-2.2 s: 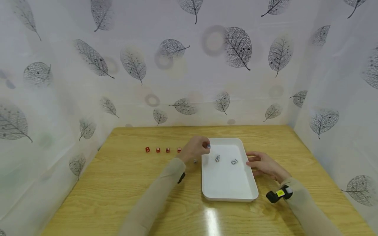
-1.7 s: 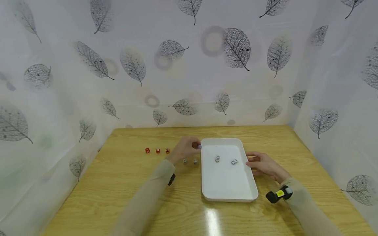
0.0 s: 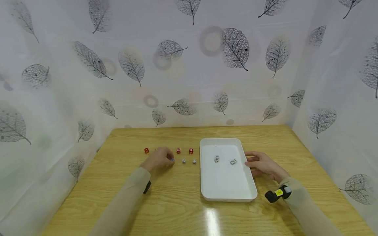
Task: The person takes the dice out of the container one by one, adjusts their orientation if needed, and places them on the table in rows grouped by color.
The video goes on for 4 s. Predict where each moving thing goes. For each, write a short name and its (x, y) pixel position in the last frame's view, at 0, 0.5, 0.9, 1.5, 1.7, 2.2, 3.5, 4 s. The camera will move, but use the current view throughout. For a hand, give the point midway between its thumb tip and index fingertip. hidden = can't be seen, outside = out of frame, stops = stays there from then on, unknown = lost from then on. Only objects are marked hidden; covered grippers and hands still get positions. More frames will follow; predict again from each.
left hand: (173, 163) (174, 163) (174, 163) (173, 162) (172, 161) (178, 158) (209, 154) (213, 164)

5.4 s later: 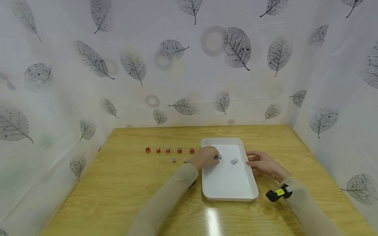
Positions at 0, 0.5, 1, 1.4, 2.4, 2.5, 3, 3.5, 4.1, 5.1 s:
small white die: (216, 157) (217, 155) (217, 153) (211, 151) (191, 151) (189, 151) (177, 150) (168, 152) (165, 158) (164, 159)
left hand: (218, 162) (218, 159) (218, 155) (212, 154) (193, 154) (190, 154) (178, 153) (169, 154) (165, 160) (164, 161)

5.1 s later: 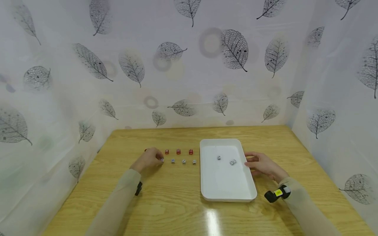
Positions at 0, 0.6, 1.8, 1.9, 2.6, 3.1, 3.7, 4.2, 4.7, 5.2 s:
small white die: (219, 157) (219, 157) (219, 157) (219, 157) (219, 157) (219, 157) (217, 156) (217, 156) (218, 153) (208, 149)
left hand: (163, 162) (163, 158) (198, 151) (200, 151) (215, 150) (219, 161) (221, 160) (219, 160) (220, 154) (210, 151)

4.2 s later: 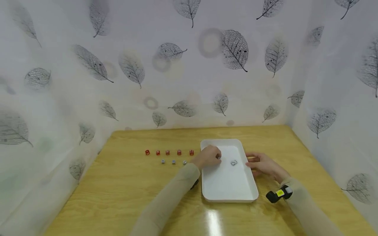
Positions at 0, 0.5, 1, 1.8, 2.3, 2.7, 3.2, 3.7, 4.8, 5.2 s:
small white die: (218, 156) (219, 153) (209, 150) (191, 147) (175, 147) (163, 149) (157, 152) (153, 160) stops
left hand: (220, 161) (221, 155) (211, 152) (193, 150) (177, 149) (164, 150) (157, 154) (154, 162) stops

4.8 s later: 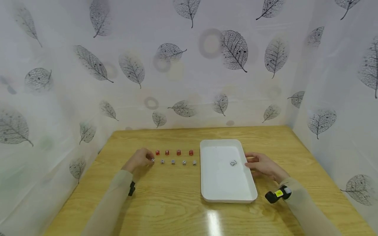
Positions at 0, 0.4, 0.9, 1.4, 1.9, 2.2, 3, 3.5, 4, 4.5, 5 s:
left hand: (153, 163) (153, 163) (154, 159) (161, 154) (176, 154) (185, 155) (209, 153) (222, 159) (230, 163) (233, 166) (233, 166)

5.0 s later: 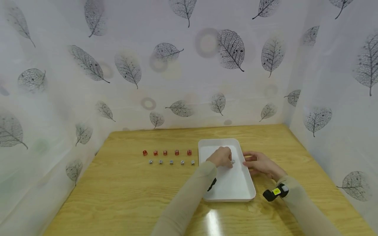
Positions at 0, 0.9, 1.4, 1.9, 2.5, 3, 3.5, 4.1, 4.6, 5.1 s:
small white die: (231, 162) (230, 152) (221, 149) (208, 147) (194, 150) (173, 151) (151, 153) (144, 159) stops
left hand: (231, 165) (232, 155) (223, 152) (210, 149) (195, 151) (174, 153) (152, 155) (144, 162) stops

